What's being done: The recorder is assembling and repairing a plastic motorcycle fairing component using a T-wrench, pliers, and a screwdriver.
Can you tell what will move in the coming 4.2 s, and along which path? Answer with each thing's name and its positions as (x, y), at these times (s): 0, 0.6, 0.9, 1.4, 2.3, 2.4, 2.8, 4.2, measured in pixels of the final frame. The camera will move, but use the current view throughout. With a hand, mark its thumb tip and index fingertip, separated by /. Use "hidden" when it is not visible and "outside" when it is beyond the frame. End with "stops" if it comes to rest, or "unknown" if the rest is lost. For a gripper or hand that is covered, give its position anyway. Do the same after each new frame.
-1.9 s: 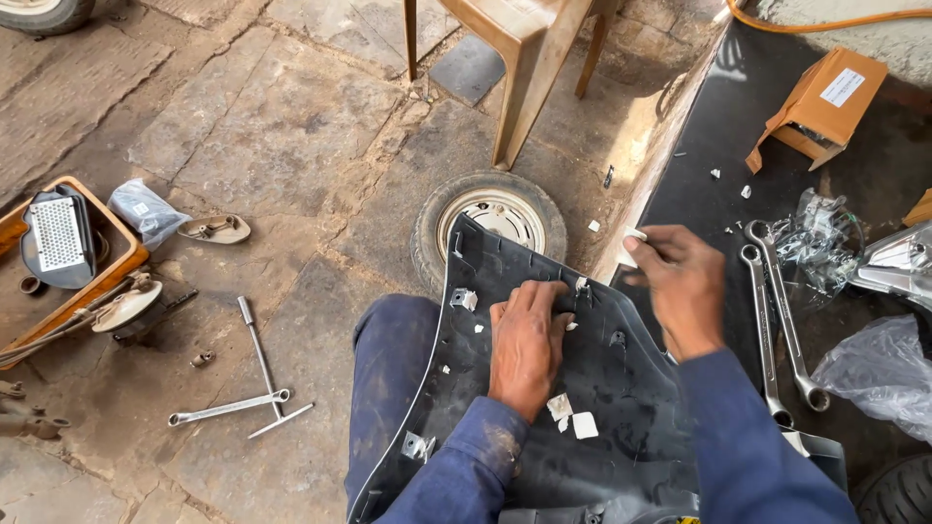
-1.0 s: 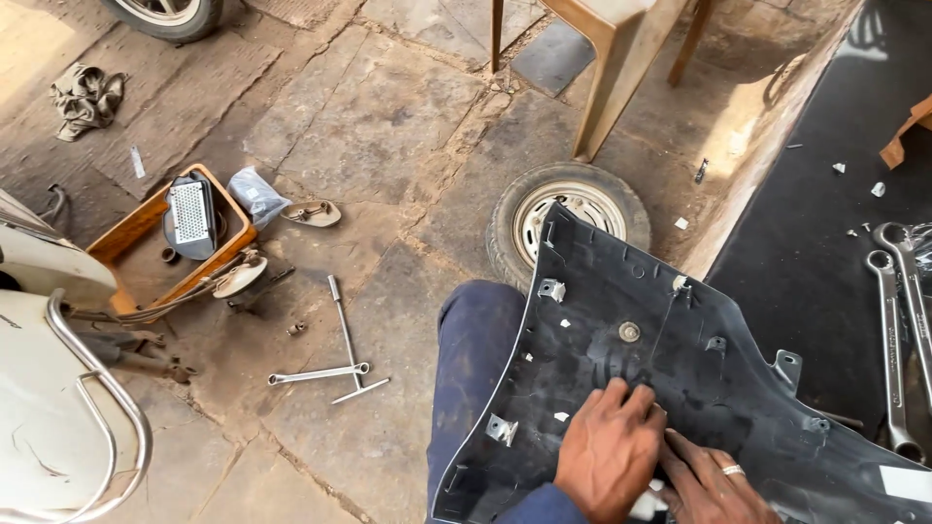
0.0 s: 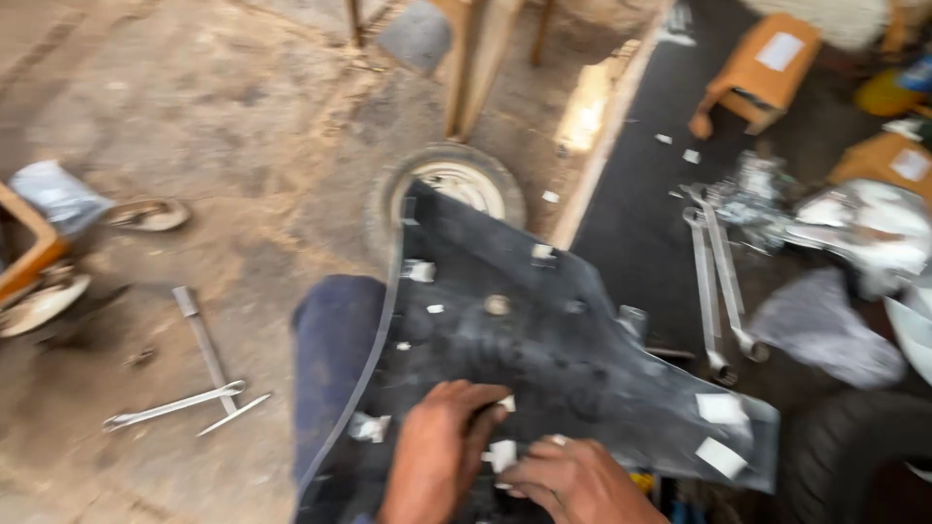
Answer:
black plastic fairing panel: (524, 378) (524, 378) (524, 378) (524, 378) (518, 368) (508, 365) (538, 362) (538, 362)
bunch of white tape scraps: hidden (669, 432) (876, 455) (775, 414) (814, 475) (768, 471) (621, 461) (843, 466)
white rectangular tape piece: (721, 457) (721, 457) (721, 457) (721, 457) (721, 457) (721, 457) (721, 457) (728, 436)
left hand: (499, 413)/(497, 392) (652, 413)/(648, 401) (734, 415)/(719, 404) (752, 395)/(743, 409) (552, 410)/(571, 382) (544, 409)/(548, 387) (592, 461)/(617, 419) (736, 487)/(800, 460)
right hand: (522, 501)/(514, 481) (643, 414)/(639, 397) (882, 420)/(859, 418) (751, 395)/(755, 391) (820, 435)/(781, 454) (802, 442)/(762, 485) (628, 408)/(582, 423) (855, 432)/(803, 445)

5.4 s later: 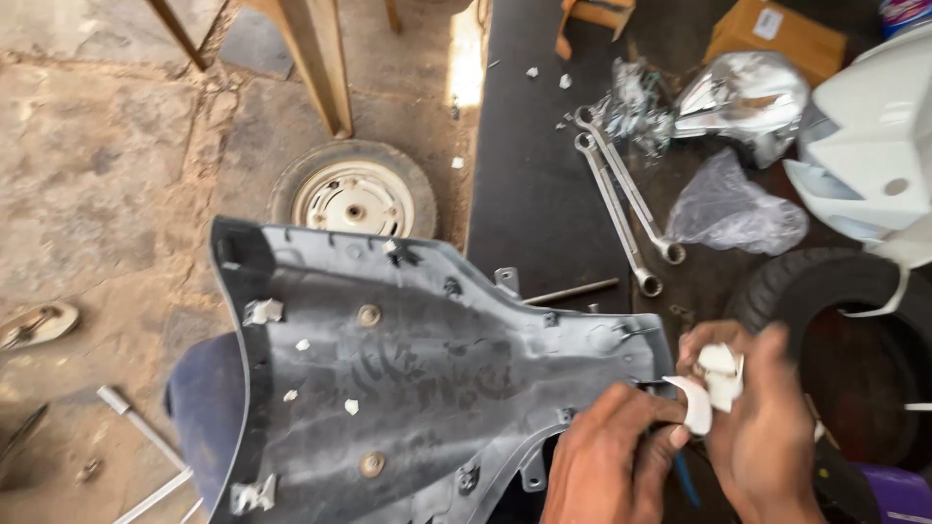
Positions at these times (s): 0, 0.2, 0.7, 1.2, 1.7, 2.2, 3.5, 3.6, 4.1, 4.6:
black plastic fairing panel: (408, 386) (408, 386) (399, 407) (414, 397) (425, 389) (424, 392) (424, 392) (418, 396) (446, 368) (415, 362)
bunch of white tape scraps: (721, 373) (625, 389) (349, 349) (404, 401) (441, 363) (448, 385) hidden hidden hidden hidden
left hand: (693, 448)/(689, 424) (625, 445)/(630, 410) (291, 421)/(291, 396) (321, 402)/(314, 397) (333, 361)/(336, 356) (443, 428)/(444, 413) (268, 441)/(234, 424) (280, 458)/(241, 433) (458, 459)/(464, 436) (298, 346)/(273, 308)
right hand: (767, 331)/(699, 348) (620, 357)/(596, 377) (326, 359)/(312, 343) (381, 406)/(372, 395) (410, 368)/(404, 367) (450, 335)/(440, 381) (372, 140)/(349, 72) (402, 124)/(409, 57) (739, 316)/(732, 317) (711, 373)/(649, 357)

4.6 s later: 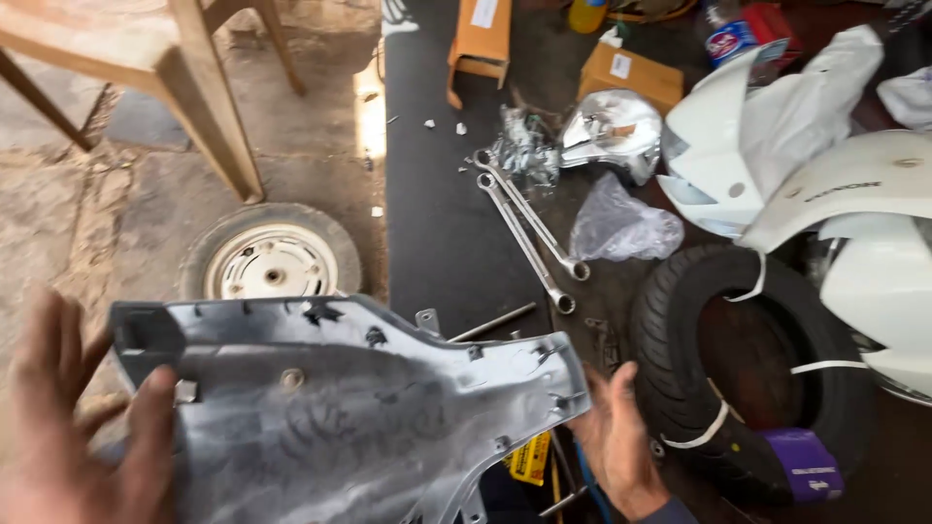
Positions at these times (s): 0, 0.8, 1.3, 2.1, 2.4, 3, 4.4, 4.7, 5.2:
black plastic fairing panel: (335, 422) (324, 455) (296, 484) outside outside outside (229, 464) (240, 450) (260, 447)
grey-brown metal bracket: (607, 346) (640, 241) (430, 289) (381, 410) (394, 409) (407, 396) (428, 413) (442, 398) (441, 410)
left hand: (190, 443)/(152, 408) (147, 443)/(129, 417) outside outside outside/(6, 450) outside/(9, 445) (433, 460)/(388, 414) (420, 443)/(399, 403) (454, 442)/(420, 415)
right hand: (608, 364)/(559, 360) (612, 268)/(603, 267) (427, 293)/(416, 281) (390, 409)/(392, 375) (403, 397)/(398, 379) (415, 391)/(406, 374) (430, 399)/(417, 385) (444, 386)/(437, 377) (448, 392)/(441, 383)

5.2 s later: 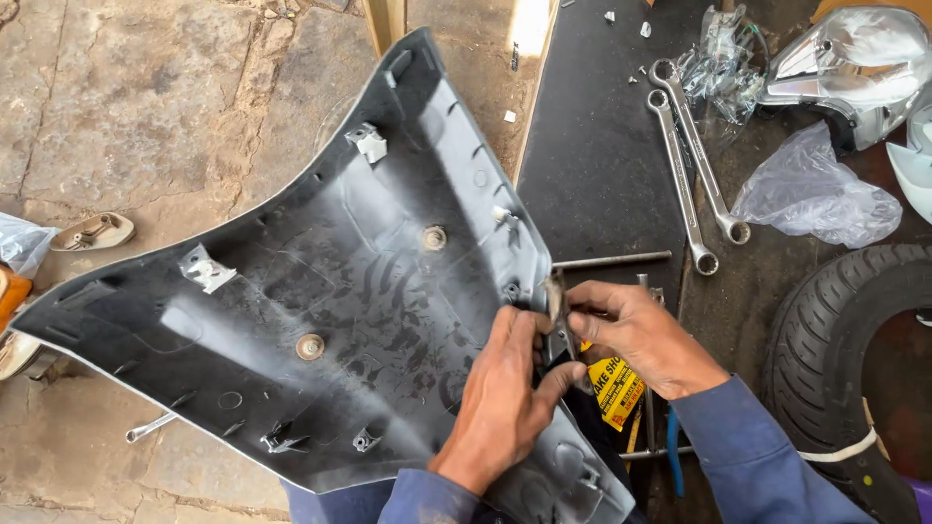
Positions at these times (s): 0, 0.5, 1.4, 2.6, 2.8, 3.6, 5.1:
grey-brown metal bracket: (562, 332) (543, 333) (543, 343) (531, 345) (530, 343) (523, 324) (536, 306)
left hand: (578, 368)/(545, 330) (567, 363)/(514, 329) (527, 347)/(508, 320) (500, 297)/(493, 284) (493, 294)/(491, 280) (483, 276)/(482, 268) (544, 373)/(539, 354)
right hand: (570, 317)/(557, 306) (552, 323)/(549, 317) (549, 301)/(545, 292) (519, 288)/(528, 279) (514, 273)/(508, 259) (522, 260)/(506, 256) (559, 362)/(568, 353)

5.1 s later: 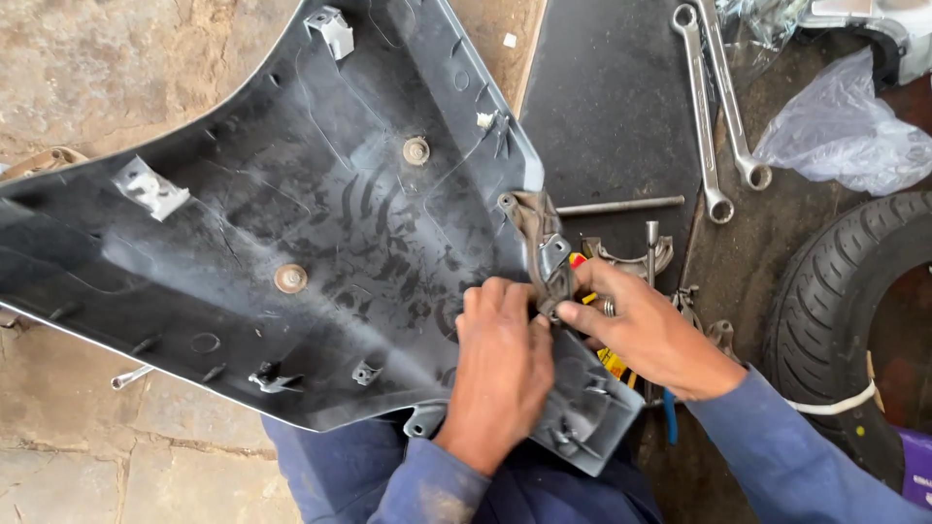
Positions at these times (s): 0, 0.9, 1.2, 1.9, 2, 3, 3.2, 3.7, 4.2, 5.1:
black plastic fairing panel: (364, 230) (349, 217) (351, 220) (344, 216) (341, 205) (353, 214) (348, 217) (358, 219) (357, 218) (362, 230)
grey-brown metal bracket: (539, 250) (531, 213) (529, 217) (521, 208) (514, 197) (531, 230) (527, 227) (533, 226) (531, 227) (540, 235)
left hand: (545, 322)/(540, 302) (550, 270)/(534, 266) (546, 274)/(531, 262) (540, 261)/(536, 251) (551, 265)/(555, 243) (561, 310)/(543, 267) (560, 311)/(539, 263) (557, 309)/(539, 265) (557, 309)/(542, 285) (548, 290)/(543, 276)
right hand: (562, 310)/(571, 301) (566, 285)/(549, 262) (565, 285)/(548, 269) (553, 264)/(548, 274) (563, 256)/(550, 257) (705, 285)/(713, 271) (607, 300)/(609, 277) (570, 302)/(557, 279) (596, 309)/(555, 288) (680, 401)/(679, 377)

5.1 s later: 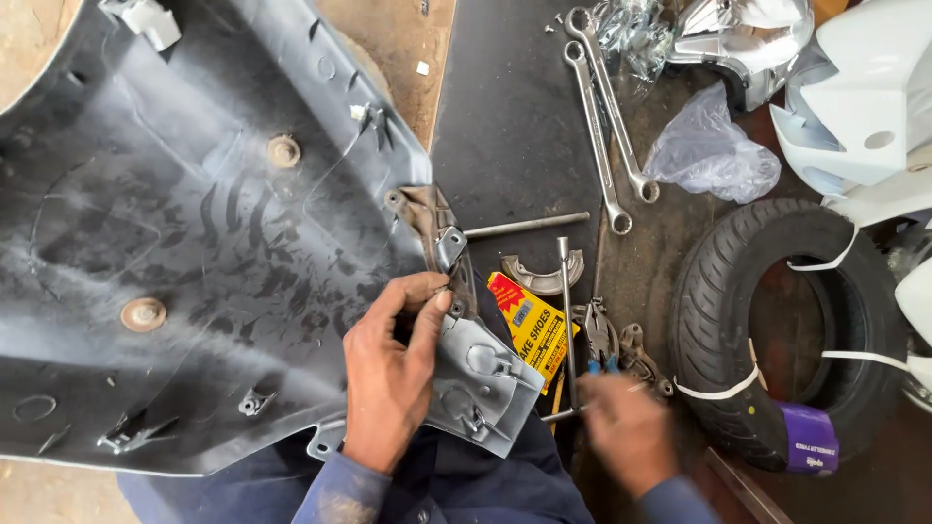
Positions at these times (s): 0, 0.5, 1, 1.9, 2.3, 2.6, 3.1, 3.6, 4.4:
black plastic fairing panel: (240, 247) (244, 246) (233, 235) (218, 246) (219, 246) (222, 245) (217, 245) (205, 250) (212, 241)
grey-brown metal bracket: (434, 245) (435, 247) (442, 241) (409, 255) stops
long yellow-shaft screwdriver with green handle: (558, 396) (576, 457) (570, 434) (542, 309) (595, 324) (606, 314) (607, 304) (538, 336) (577, 177)
short green-handled screwdriver: hidden hidden hidden (387, 315) (391, 312) (394, 313) (396, 318) (407, 331) hidden
left hand: (440, 294)/(437, 282) (443, 294)/(439, 279) (416, 277)/(419, 279) (312, 274)/(335, 282) (315, 272)/(337, 281) (318, 272)/(337, 281) (327, 272)/(339, 281) (356, 274)/(351, 280) (424, 289)/(422, 271)
right hand: (592, 396)/(589, 373) (574, 486)/(587, 475) unknown

